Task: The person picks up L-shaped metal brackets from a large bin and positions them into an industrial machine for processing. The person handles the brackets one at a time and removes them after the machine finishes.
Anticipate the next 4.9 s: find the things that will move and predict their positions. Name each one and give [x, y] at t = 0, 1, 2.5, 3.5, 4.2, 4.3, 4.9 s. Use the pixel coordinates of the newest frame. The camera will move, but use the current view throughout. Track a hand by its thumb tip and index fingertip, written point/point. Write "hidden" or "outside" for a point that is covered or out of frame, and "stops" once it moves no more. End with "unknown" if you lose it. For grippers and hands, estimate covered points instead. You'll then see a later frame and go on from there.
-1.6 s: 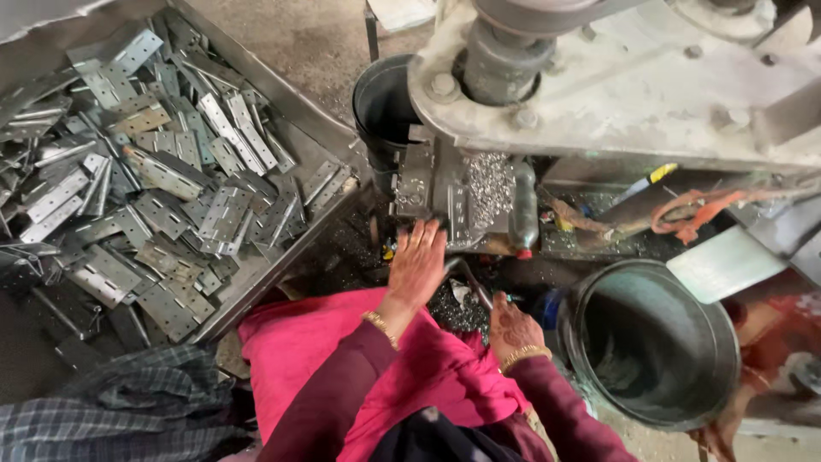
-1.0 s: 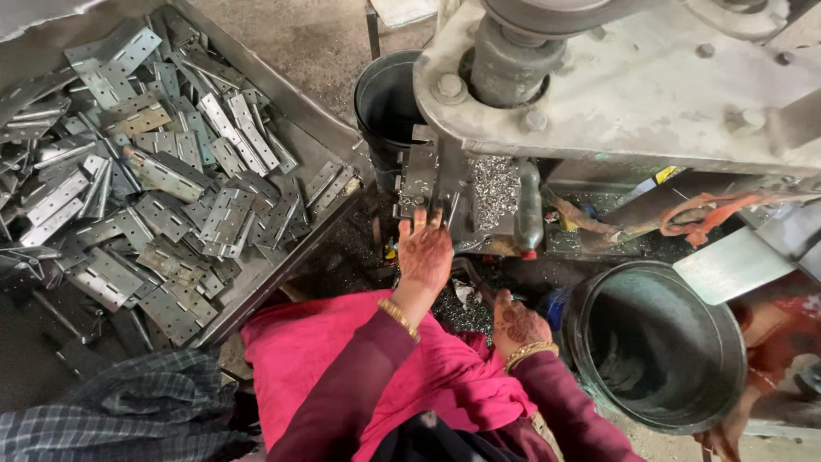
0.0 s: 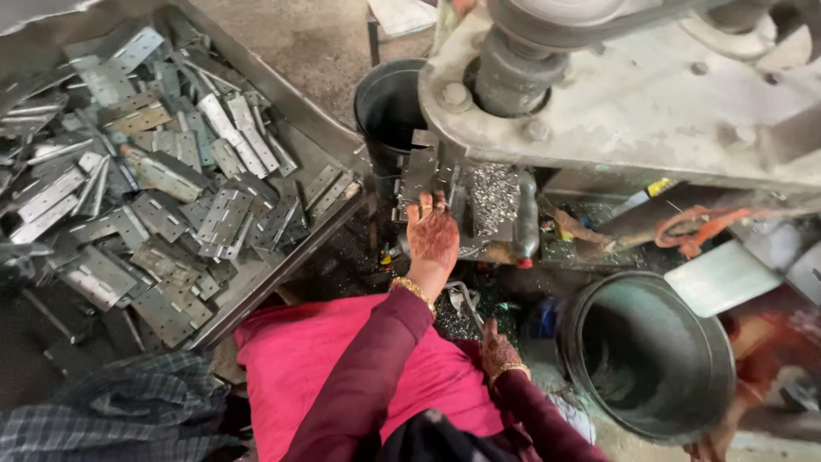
bent metal machine lever: [468, 303] [488, 289] [515, 284] [478, 287] [476, 302] [473, 294] [474, 293]
steel hinge bracket: [448, 187] [455, 166] hidden hidden hidden hidden hidden
steel hinge bracket: [277, 221] [277, 221] [323, 232] [453, 201] [447, 199] [449, 191] [450, 184]
left hand: [450, 223]/[445, 216] [448, 202]/[442, 191] [335, 230]/[331, 214] [453, 237]/[448, 231] [445, 235]/[442, 226] [449, 229]/[445, 219] [444, 227]/[441, 218]
right hand: [489, 341]/[495, 325] [505, 327]/[516, 308] [404, 284]/[419, 243] [502, 320]/[508, 304] [494, 336]/[504, 317] [491, 336]/[500, 318] [491, 329]/[500, 323]

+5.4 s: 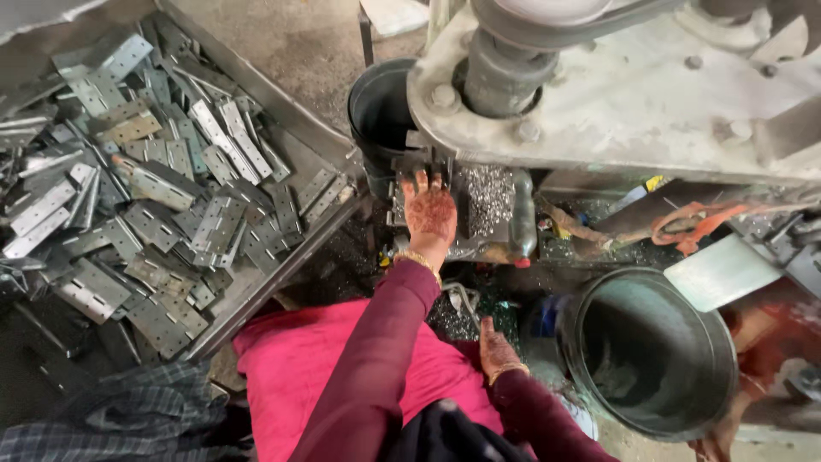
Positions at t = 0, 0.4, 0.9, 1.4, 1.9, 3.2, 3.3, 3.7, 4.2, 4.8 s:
bent metal machine lever: [466, 302] [472, 284] [473, 278] [470, 288] [467, 298] [477, 291] [478, 295] [479, 290] [474, 294] [471, 291]
steel hinge bracket: [441, 175] [444, 233] [438, 209] [438, 190] [436, 178] hidden hidden hidden hidden hidden
steel hinge bracket: [323, 194] [323, 194] [323, 194] [323, 194] [323, 194] [334, 185] [333, 192] [326, 184] [444, 218] [442, 174]
left hand: [446, 203]/[443, 191] [442, 258]/[438, 243] [438, 231]/[437, 220] [432, 215]/[432, 209] [439, 217]/[435, 209] [340, 200]/[318, 164] [346, 205]/[321, 168] [335, 200]/[316, 178] [450, 248]/[443, 234] [442, 212]/[439, 197]
right hand: [484, 333]/[493, 319] [488, 324]/[499, 296] [494, 317]/[501, 296] [496, 333]/[500, 312] [490, 335]/[495, 317] [509, 346]/[517, 325] [508, 338]/[515, 331] [509, 344]/[512, 319] [495, 328]/[500, 306] [495, 327]/[499, 317]

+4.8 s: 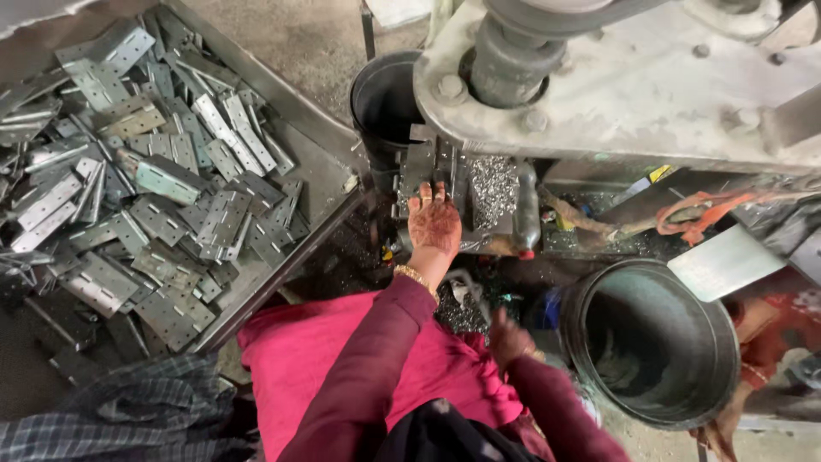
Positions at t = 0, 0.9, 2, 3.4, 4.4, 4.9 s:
steel hinge bracket: [446, 173] [449, 160] [447, 236] [436, 182] [433, 161] hidden
steel hinge bracket: [224, 222] [224, 222] [224, 222] [224, 222] [224, 222] [262, 233]
left hand: [446, 212]/[442, 197] [443, 193]/[440, 186] [439, 256]/[440, 237] [437, 218]/[436, 207] [451, 197]/[440, 189] [261, 219]/[239, 207]
right hand: [498, 326]/[502, 317] [495, 322]/[500, 311] [495, 315]/[496, 299] [493, 331]/[496, 318] [496, 316]/[501, 300] [501, 333]/[504, 321]

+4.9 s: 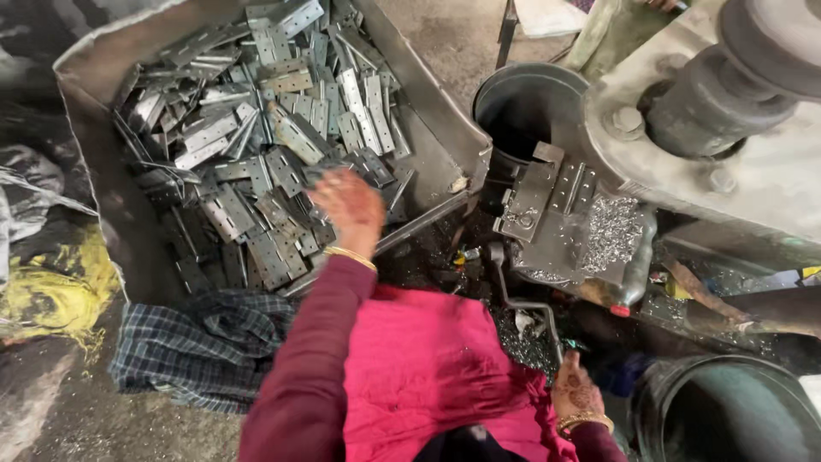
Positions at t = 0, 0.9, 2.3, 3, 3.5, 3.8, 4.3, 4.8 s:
bent metal machine lever: [546, 313] [602, 290] [541, 316] [538, 320] [536, 316] [528, 318] [546, 308] [553, 304]
steel hinge bracket: [368, 201] [426, 229] [542, 200] [544, 198] [545, 186] [547, 183] [542, 242] [540, 220]
left hand: [362, 189]/[346, 173] [422, 237]/[415, 218] [537, 234]/[533, 218] [541, 235]/[536, 223] [544, 220]/[540, 206] [546, 213]/[544, 197] [552, 262]/[564, 251] [535, 246]/[535, 236]
right hand: [560, 365]/[565, 353] [437, 260]/[435, 247] [549, 353]/[563, 336] [547, 352]/[560, 339] [544, 353]/[552, 342] [543, 344]/[538, 355] [549, 344]/[564, 328] [549, 337]/[595, 320]

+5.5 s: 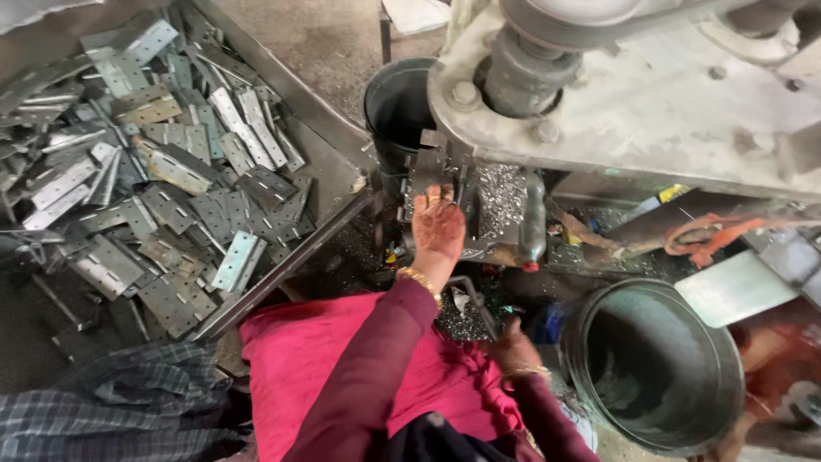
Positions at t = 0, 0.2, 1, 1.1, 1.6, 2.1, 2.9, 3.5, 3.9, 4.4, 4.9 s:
bent metal machine lever: [475, 298] [473, 302] [480, 291] [484, 293] [489, 287] [491, 287] [486, 286] [482, 297] [484, 292] stops
dark steel hinge bracket: [267, 189] [267, 189] [273, 178] [264, 180] [378, 194] [466, 196] [466, 176] [462, 176] [467, 169] [456, 180] [467, 195]
left hand: [456, 214]/[453, 208] [455, 212]/[449, 205] [308, 182]/[281, 165] [300, 183]/[272, 177] [359, 192]/[355, 183] [464, 230]/[456, 222] [461, 216]/[459, 206] [460, 208]/[458, 193] [461, 212]/[461, 192] [457, 217]/[456, 195] [466, 209]/[458, 203]
right hand: [487, 339]/[514, 319] [478, 339]/[512, 319] [487, 346]/[509, 340] [494, 348]/[513, 342] [493, 337]/[514, 325] [493, 322]/[520, 305] [490, 324]/[510, 310] [494, 335]/[504, 325] [486, 332]/[505, 314] [484, 337]/[511, 314] [480, 317]/[511, 294]

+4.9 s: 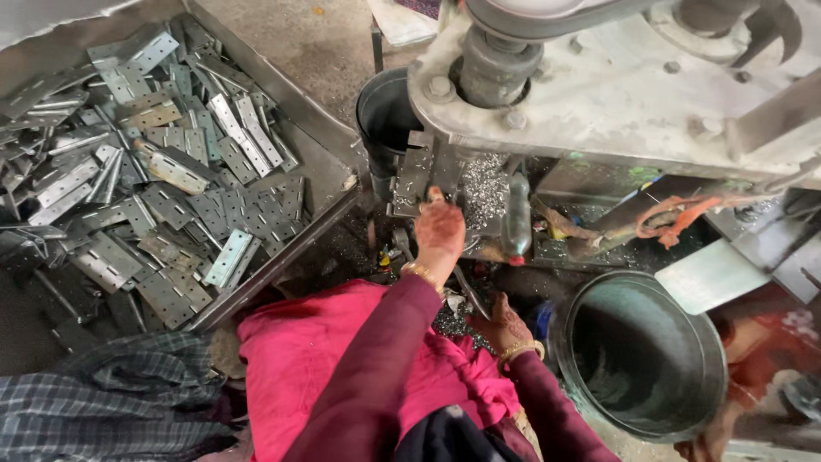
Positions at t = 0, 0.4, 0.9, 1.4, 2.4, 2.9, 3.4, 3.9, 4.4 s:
bent metal machine lever: [467, 289] [469, 294] [472, 298] [469, 292] [466, 296] [496, 267] [481, 258] [469, 305] [473, 299]
dark steel hinge bracket: [443, 195] [443, 186] [446, 193] [437, 171] hidden hidden hidden hidden hidden
steel hinge bracket: [290, 203] [290, 203] [290, 203] [290, 203] [261, 196] [325, 218] [434, 218] [439, 189] [440, 179]
left hand: [447, 212]/[440, 206] [441, 222]/[439, 218] [440, 221]/[440, 211] [438, 210]/[435, 206] [299, 203]/[288, 188] [348, 230]/[347, 215] [431, 218]/[430, 200] [447, 226]/[443, 224] [444, 218]/[442, 210]
right hand: [467, 317]/[497, 293] [475, 321]/[499, 298] [474, 331]/[495, 320] [480, 333]/[499, 318] [475, 346]/[496, 326] [376, 271]/[394, 230] [479, 255]/[488, 236] [483, 341]/[493, 331] [487, 343]/[501, 329]

